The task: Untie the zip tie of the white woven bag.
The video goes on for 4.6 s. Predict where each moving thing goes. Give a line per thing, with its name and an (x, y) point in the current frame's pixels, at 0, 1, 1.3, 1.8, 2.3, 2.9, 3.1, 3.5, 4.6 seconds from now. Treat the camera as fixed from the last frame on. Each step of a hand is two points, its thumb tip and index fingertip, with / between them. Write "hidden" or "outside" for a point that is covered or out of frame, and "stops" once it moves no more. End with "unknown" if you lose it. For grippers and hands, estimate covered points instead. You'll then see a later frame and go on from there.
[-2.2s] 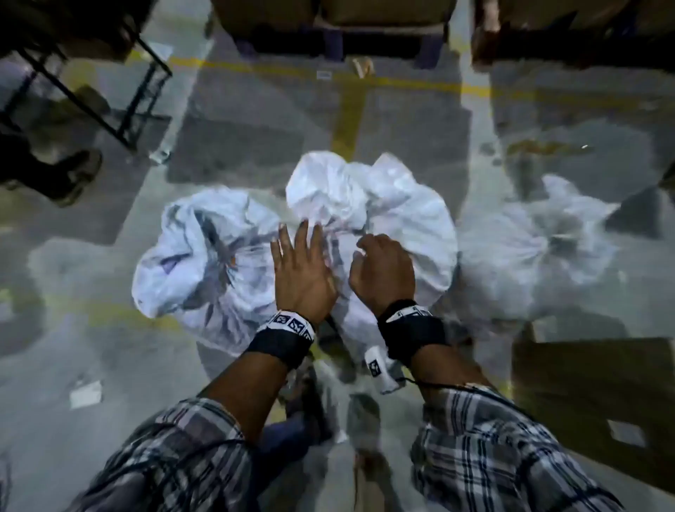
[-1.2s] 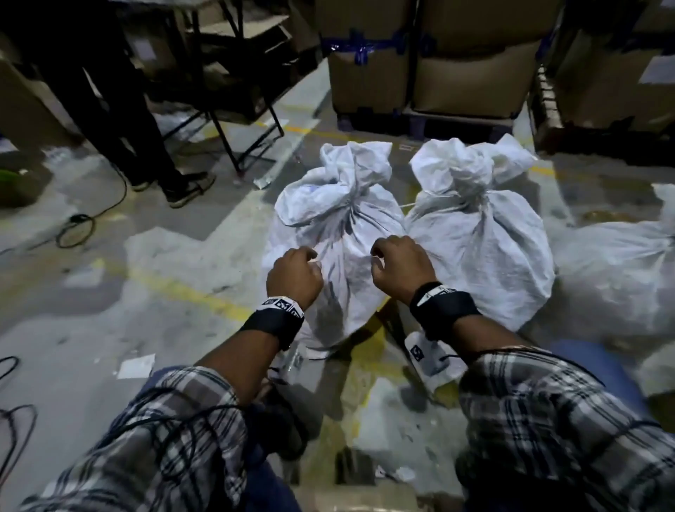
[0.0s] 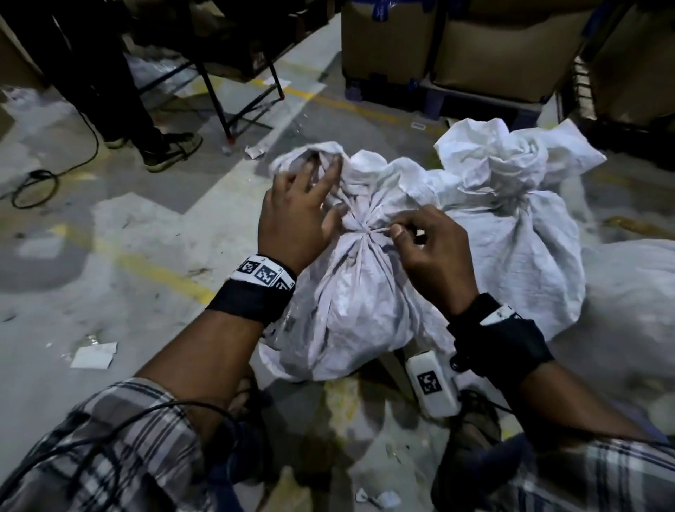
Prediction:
white woven bag: (353, 269) (338, 288) (334, 292) (334, 298) (338, 295) (342, 306) (345, 304) stops
white zip tie: (371, 230) (349, 246) (348, 254) (349, 249) (350, 245) (354, 248) (356, 249) (359, 252) (363, 264)
left hand: (340, 207)/(333, 161) (334, 220)/(348, 202) (323, 223)/(324, 210) (347, 240)/(343, 251) (328, 249)/(346, 245) (344, 251)/(353, 248) (345, 255)/(360, 243) (358, 260)/(354, 232) (360, 264)/(351, 240)
right hand: (396, 230)/(393, 234) (350, 255)/(356, 233) (335, 264)/(348, 263) (355, 245)/(353, 250) (359, 245)/(362, 248) (352, 249)/(351, 253) (350, 248)/(350, 254) (368, 244)/(367, 250) (370, 261)/(372, 268)

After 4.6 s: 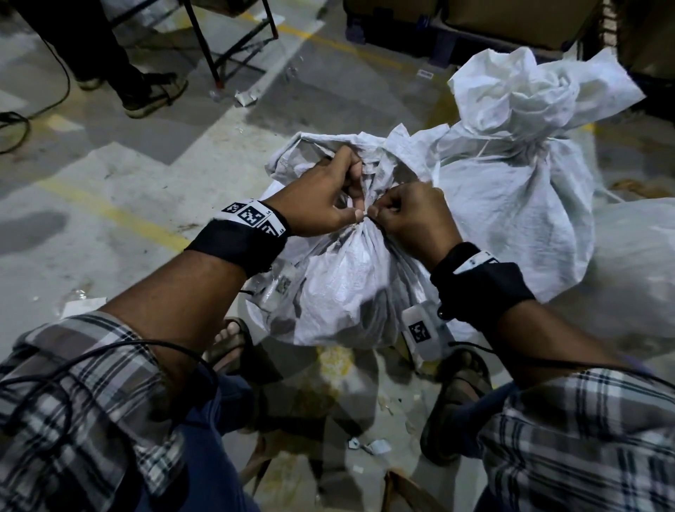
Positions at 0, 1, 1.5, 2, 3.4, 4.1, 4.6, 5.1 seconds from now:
white woven bag: (348, 259) (346, 261) (344, 260) (333, 256) (339, 260) (343, 262) stops
left hand: (361, 212)/(352, 183) (356, 212)/(347, 182) (355, 213)/(345, 182) (346, 199)/(333, 173) (350, 206)/(342, 181) stops
right hand: (372, 208)/(374, 217) (366, 208)/(375, 217) (366, 208)/(373, 216) (360, 212)/(382, 176) (359, 221)/(359, 208) (366, 220)/(370, 214) stops

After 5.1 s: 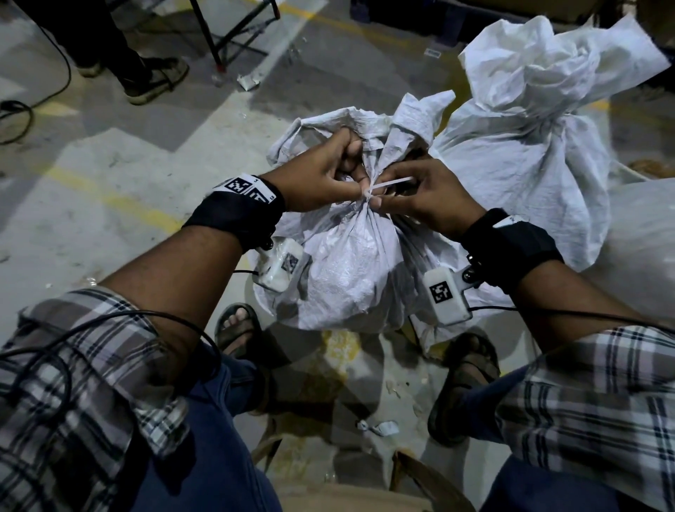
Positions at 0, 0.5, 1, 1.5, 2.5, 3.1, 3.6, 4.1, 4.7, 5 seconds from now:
white zip tie: (377, 187) (378, 185) (368, 189) (366, 188) (368, 193) (370, 197) (374, 200) (377, 206) (377, 195) (376, 173)
left hand: (361, 190)/(354, 162) (358, 191)/(359, 161) (358, 192)/(357, 160) (365, 192)/(358, 161) (367, 193)/(357, 162) (360, 199)/(355, 166) (366, 199)/(358, 165) (363, 201)/(356, 167) (364, 192)/(365, 167) (371, 172)/(365, 146)
right hand: (374, 205)/(378, 197) (375, 200)/(380, 196) (381, 192)/(382, 195) (378, 192)/(378, 194) (391, 196)/(389, 203) (386, 203)/(386, 208) (393, 207)/(395, 213) (400, 211)/(397, 221) (379, 207)/(389, 208) (366, 192)/(367, 173)

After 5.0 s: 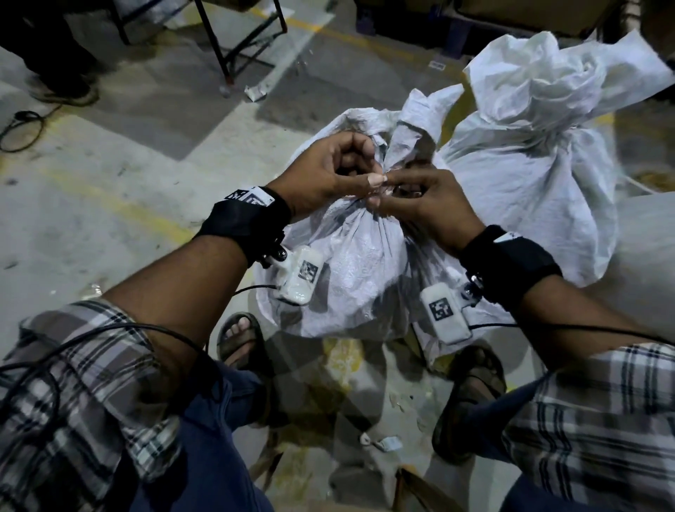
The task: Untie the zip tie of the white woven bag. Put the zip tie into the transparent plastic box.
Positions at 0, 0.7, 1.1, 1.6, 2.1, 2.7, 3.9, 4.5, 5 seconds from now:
white woven bag: (353, 248) (352, 235) (342, 204) (387, 237) (579, 244) stops
white zip tie: (382, 186) (422, 159) (428, 165) (511, 145) (614, 83) outside outside outside outside
left hand: (377, 185)/(371, 159) (370, 213)/(368, 132) (335, 167)/(314, 109) (392, 194)/(407, 164) (543, 181)/(531, 198) outside outside outside outside
right hand: (372, 205)/(372, 185) (437, 151)/(424, 153) (436, 152)/(436, 165) (569, 80)/(556, 99) (670, 120)/(646, 129) outside outside outside outside

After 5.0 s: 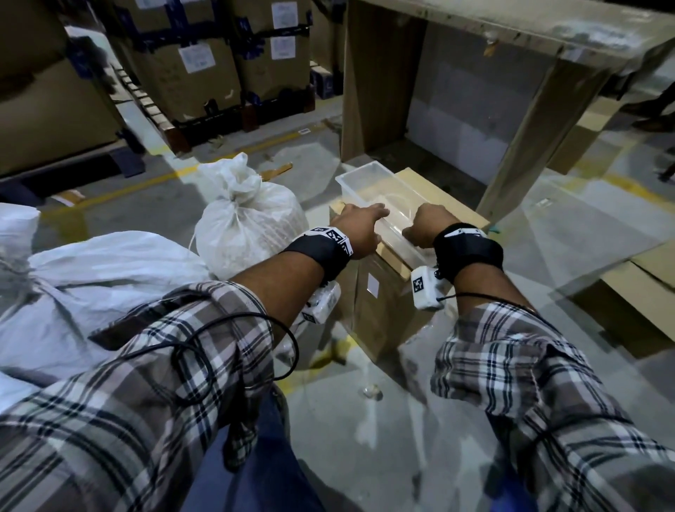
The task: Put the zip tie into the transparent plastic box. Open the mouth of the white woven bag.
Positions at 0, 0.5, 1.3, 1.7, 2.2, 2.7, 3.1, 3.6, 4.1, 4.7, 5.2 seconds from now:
white woven bag: (16, 393) (16, 393) (16, 393) (16, 393) outside outside outside outside outside outside outside
left hand: (378, 236)/(388, 208) (364, 226)/(380, 196) outside outside outside outside outside outside outside outside outside
right hand: (407, 233)/(415, 231) (422, 211)/(426, 204) outside/(0, 350) outside outside outside outside outside outside outside outside

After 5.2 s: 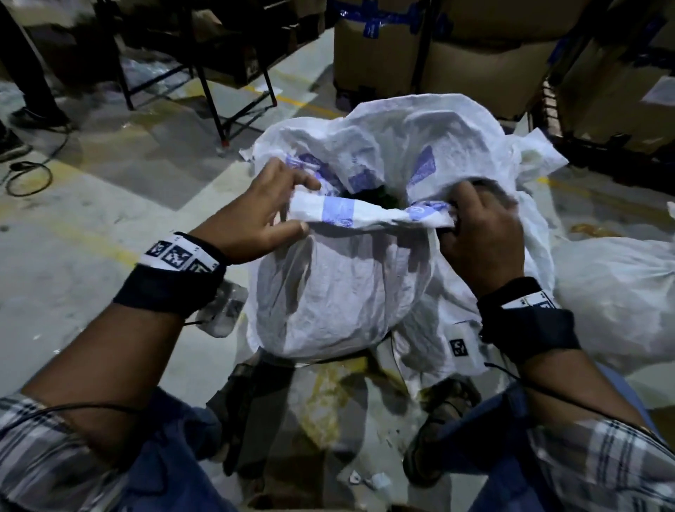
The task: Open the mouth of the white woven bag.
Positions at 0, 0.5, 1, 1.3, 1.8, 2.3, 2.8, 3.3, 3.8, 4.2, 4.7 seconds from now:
white woven bag: (348, 243) (330, 205) (336, 221) (336, 247) (346, 209) (331, 225) (339, 226) (311, 226) (316, 222) (304, 216) (307, 219)
left hand: (308, 222)/(316, 192) (246, 146)/(249, 144) (280, 189)/(294, 188) (286, 203)/(306, 202) (340, 231)/(358, 187) (299, 188)/(302, 199) (318, 193)/(309, 215) (274, 196)/(282, 188) (281, 209)/(287, 176) (237, 181)/(237, 176) (251, 191)/(253, 187)
right hand: (447, 223)/(453, 208) (436, 215)/(430, 181) (382, 233)/(390, 223) (392, 259)/(401, 215) (433, 199)/(431, 199) (412, 214)/(408, 187) (419, 208)/(415, 201) (410, 193)/(422, 190) (457, 182)/(464, 173) (465, 213)/(456, 210) (407, 215)/(406, 202)

